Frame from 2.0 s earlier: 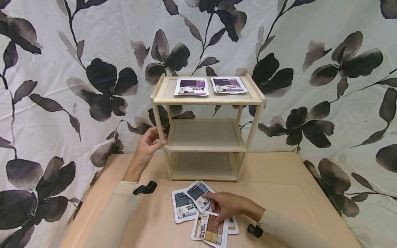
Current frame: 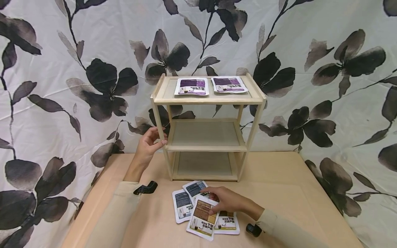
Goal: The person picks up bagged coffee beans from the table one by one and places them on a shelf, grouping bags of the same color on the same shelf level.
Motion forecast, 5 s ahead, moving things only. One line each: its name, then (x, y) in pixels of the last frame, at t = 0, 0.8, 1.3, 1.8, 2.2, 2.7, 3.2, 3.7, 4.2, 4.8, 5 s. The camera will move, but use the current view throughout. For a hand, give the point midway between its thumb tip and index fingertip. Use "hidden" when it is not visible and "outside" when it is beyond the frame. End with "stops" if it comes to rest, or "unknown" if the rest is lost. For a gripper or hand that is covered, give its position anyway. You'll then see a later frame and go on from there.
brown and yellow coffee bag: (203, 218) (200, 216) (198, 212) (199, 211) (199, 207) (200, 201) (202, 191) (203, 180) (206, 163) (210, 149) (212, 144)
right hand: (209, 202) (208, 206) (205, 208) (204, 205) (205, 203) (207, 194) (209, 185) (212, 172) (216, 156) (222, 141) (224, 136)

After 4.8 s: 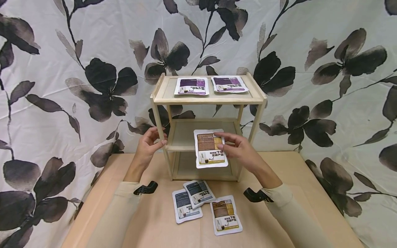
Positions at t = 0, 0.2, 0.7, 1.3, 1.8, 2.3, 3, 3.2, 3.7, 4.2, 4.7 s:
brown and yellow coffee bag: (210, 149) (212, 143) (213, 135) (215, 130) (218, 130) stops
right hand: (222, 140) (224, 136) (224, 128) (226, 123) (230, 122) (230, 122) (218, 143) (217, 153) (218, 176) (222, 187) (224, 196)

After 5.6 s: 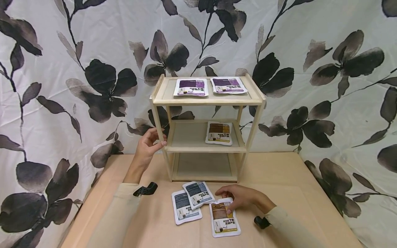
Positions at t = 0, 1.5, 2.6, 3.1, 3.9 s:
brown and yellow coffee bag: (224, 218) (229, 213) (218, 209) (215, 211) (217, 212)
right hand: (226, 204) (231, 200) (220, 198) (217, 204) (219, 204)

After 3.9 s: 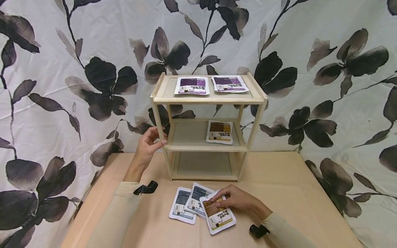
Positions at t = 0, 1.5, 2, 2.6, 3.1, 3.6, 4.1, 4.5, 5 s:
brown and yellow coffee bag: (218, 212) (209, 184) (207, 172) (205, 159) (202, 146) (199, 139) (196, 133) (193, 130) (191, 129)
right hand: (219, 204) (216, 174) (214, 161) (213, 148) (211, 136) (207, 129) (204, 124) (202, 119) (200, 119)

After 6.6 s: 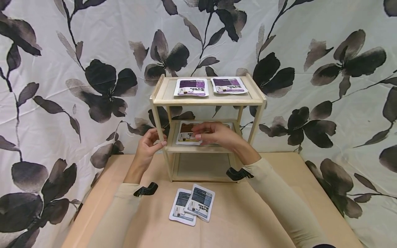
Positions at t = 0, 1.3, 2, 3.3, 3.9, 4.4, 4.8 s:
right hand: (199, 134) (199, 175) (207, 184) (206, 195) (206, 191) (206, 198) (206, 199)

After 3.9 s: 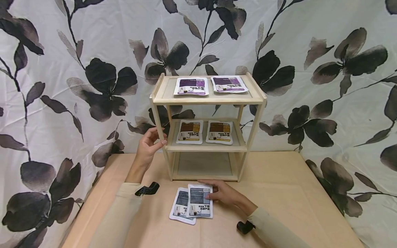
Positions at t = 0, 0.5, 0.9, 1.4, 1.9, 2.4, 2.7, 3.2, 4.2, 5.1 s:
blue and white coffee bag: (200, 201) (201, 203) (201, 203) (202, 198) (204, 189) (207, 179) (208, 173) (211, 166) (214, 162) (213, 161)
right hand: (206, 190) (207, 196) (206, 197) (207, 191) (211, 182) (214, 173) (216, 167) (220, 159) (225, 156) (219, 163)

